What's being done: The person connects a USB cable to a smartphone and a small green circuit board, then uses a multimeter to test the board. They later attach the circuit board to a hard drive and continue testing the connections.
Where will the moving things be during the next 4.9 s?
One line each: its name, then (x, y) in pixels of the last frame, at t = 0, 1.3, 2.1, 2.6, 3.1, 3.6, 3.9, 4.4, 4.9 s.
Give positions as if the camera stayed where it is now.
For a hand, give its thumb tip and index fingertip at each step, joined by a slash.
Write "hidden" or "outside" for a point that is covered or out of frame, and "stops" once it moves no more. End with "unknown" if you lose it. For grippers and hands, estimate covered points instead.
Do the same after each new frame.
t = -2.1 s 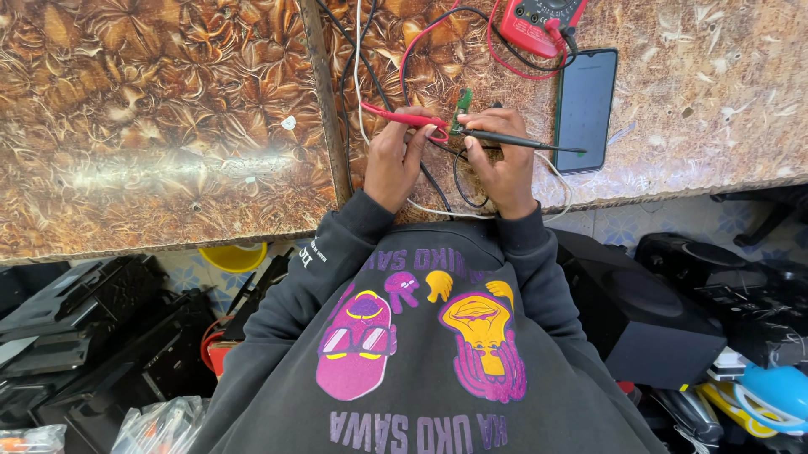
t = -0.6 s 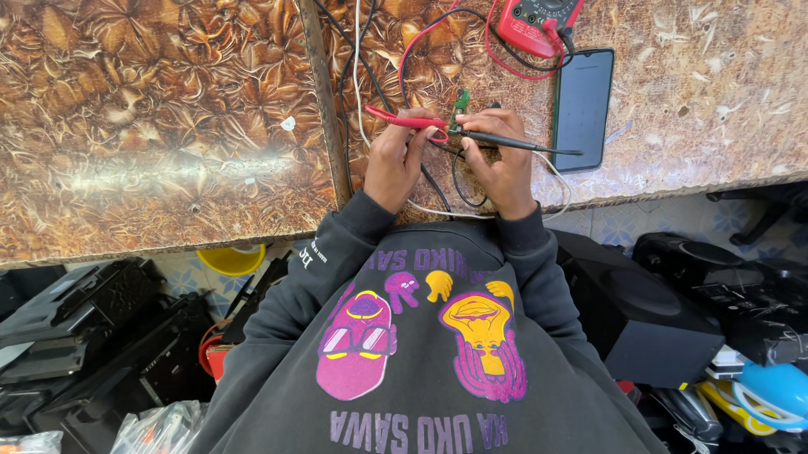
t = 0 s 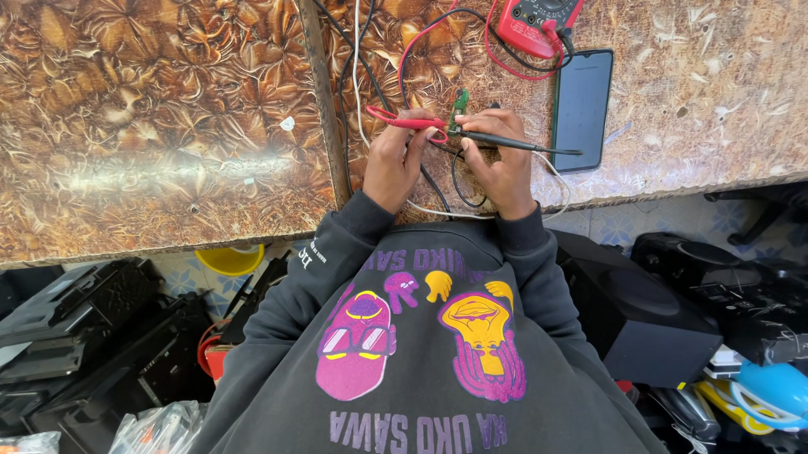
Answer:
red multimeter probe: (415, 122) (410, 119) (216, 96) (292, 62) (289, 45) stops
black multimeter probe: (499, 140) (509, 149) (253, 172) (254, 153) (255, 134) stops
small green circuit board: (460, 108) (460, 108) (460, 108) (460, 108) (462, 110) (463, 117) (470, 125) (472, 137) (473, 141)
white USB cable: (448, 214) (448, 214) (448, 214) (447, 219) (455, 224) (454, 222) (462, 223) stops
left hand: (432, 137)/(437, 125) (426, 132)/(430, 124) (199, 106)/(240, 110) (282, 65)/(263, 53) (474, 153)/(466, 166) (464, 155)/(453, 169) (472, 164)/(465, 181) (483, 170)/(474, 186) (485, 174)/(476, 191)
right hand: (467, 145)/(464, 138) (475, 150)/(471, 141) (429, 196)/(425, 186) (486, 147)/(489, 147) (485, 166)/(486, 162) (465, 172)/(464, 162) (475, 180)/(473, 167) (487, 187)/(482, 176) (488, 191)/(484, 183)

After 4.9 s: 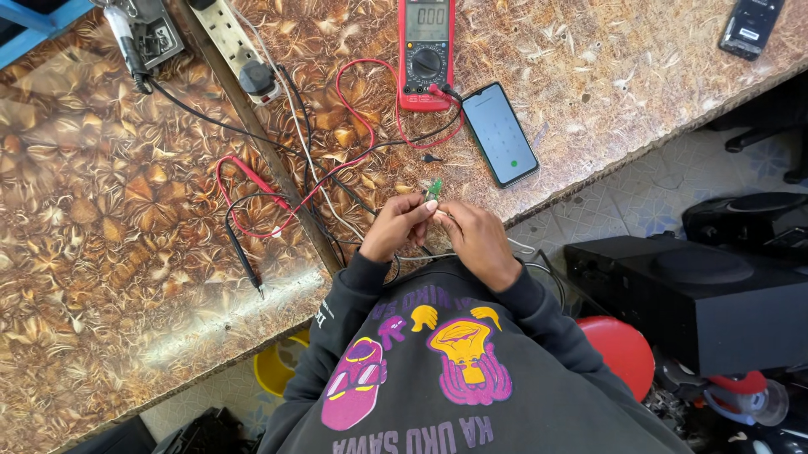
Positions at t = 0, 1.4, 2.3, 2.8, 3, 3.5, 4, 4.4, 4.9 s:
white USB cable: (429, 257) (451, 253) stops
smartphone with lit screen: (499, 134) (498, 130) (493, 165) (493, 167) stops
left hand: (435, 211)/(434, 227) (504, 206)/(538, 154) (502, 219)/(543, 163) (502, 223)/(542, 165) (504, 224)/(543, 167) (507, 233)/(543, 174) (512, 235)/(544, 175) (520, 239)/(550, 178) (522, 239)/(551, 179)
right hand: (439, 223)/(436, 219) (556, 199)/(563, 196) (549, 214)/(554, 211) (544, 215)/(548, 210) (543, 216)/(548, 211) (545, 218)/(549, 213) (547, 217)/(549, 212) (553, 218)/(554, 216) (554, 219)/(556, 217)

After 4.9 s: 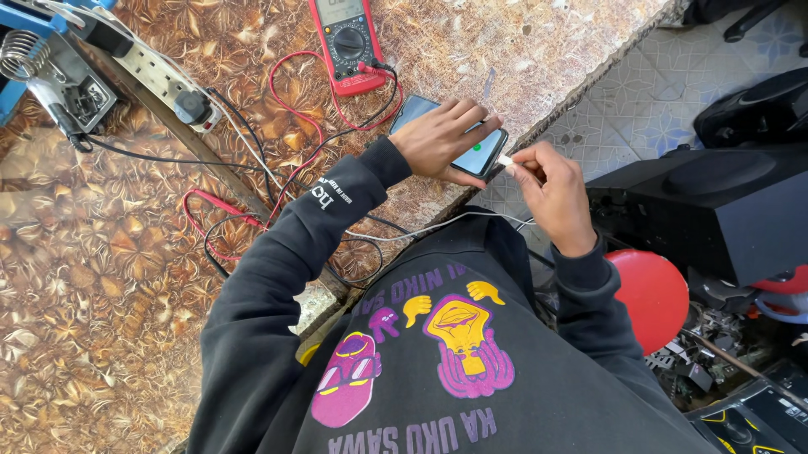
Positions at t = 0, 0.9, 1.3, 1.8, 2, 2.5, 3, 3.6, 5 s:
white USB cable: (415, 233) (413, 234) (412, 233) (411, 234) (413, 233) (435, 227) (460, 221) (457, 214) (327, 239)
smartphone with lit screen: (451, 135) (449, 133) (457, 160) (469, 162) (471, 163) (547, 132) (589, 151) (519, 145) hidden
left hand: (487, 198)/(500, 129) (490, 198)/(498, 127) (491, 241)/(511, 172) (491, 238)/(518, 186) (488, 236)/(520, 187) (501, 249)/(535, 183) (450, 220)/(454, 172) (454, 221)/(453, 191) (342, 211)/(342, 204)
right hand: (512, 169)/(514, 166) (513, 168)/(516, 165) (521, 180)/(508, 187) (533, 194)/(523, 201) (531, 198)/(520, 202) (587, 176)/(574, 181) (595, 179)/(590, 176) (516, 139)/(511, 140) (546, 20)/outside

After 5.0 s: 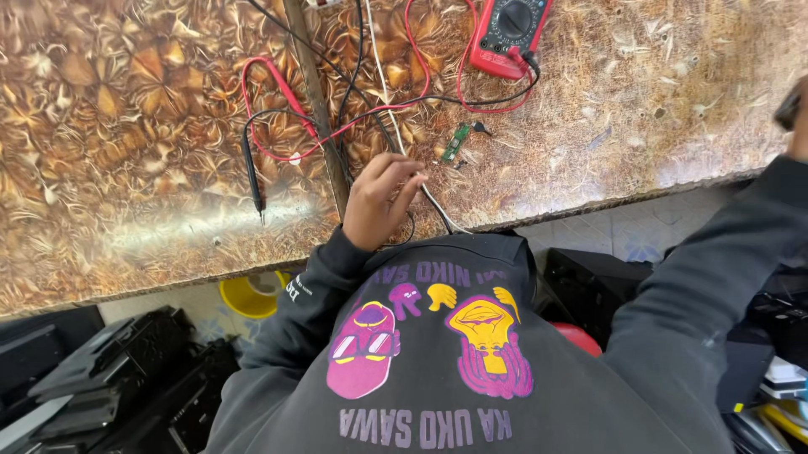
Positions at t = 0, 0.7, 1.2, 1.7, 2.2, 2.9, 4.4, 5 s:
small green circuit board: (456, 143) (456, 143) (439, 129) (470, 181) (487, 203) (483, 197) stops
black phone with back cover removed: (792, 107) (512, 196) (466, 169) (454, 153) (458, 158) stops
left hand: (422, 182)/(424, 175) (448, 161)/(437, 151) (432, 151)/(428, 146) (459, 194)/(456, 187) (467, 197)/(469, 188) stops
right hand: (702, 125)/(788, 67) (505, 234)/(539, 181) (464, 203)/(483, 163) (484, 185)/(483, 164) (503, 200)/(511, 190) (502, 191)/(507, 186) (498, 202)/(501, 190) (498, 205)/(498, 194)

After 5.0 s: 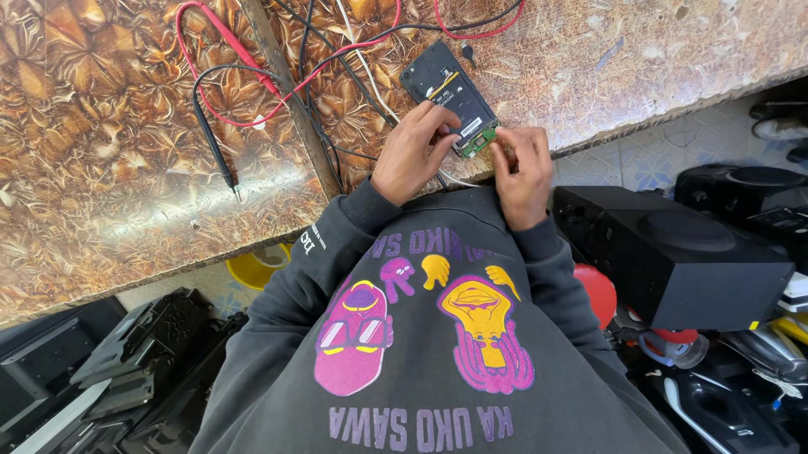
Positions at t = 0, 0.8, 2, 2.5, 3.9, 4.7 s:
small green circuit board: (478, 141) (479, 143) (482, 138) (484, 125) (463, 187) (459, 187)
black phone with back cover removed: (449, 97) (451, 98) (458, 103) (456, 97) (453, 240) (453, 243)
left hand: (458, 142)/(460, 131) (459, 137)/(461, 119) (446, 150)/(479, 98) (445, 149)/(476, 90) (470, 231)/(470, 178) (446, 222)/(475, 175)
right hand: (498, 148)/(497, 135) (498, 143)/(499, 129) (502, 159)/(499, 157) (504, 149)/(513, 124) (496, 207)/(499, 166) (485, 187)/(493, 181)

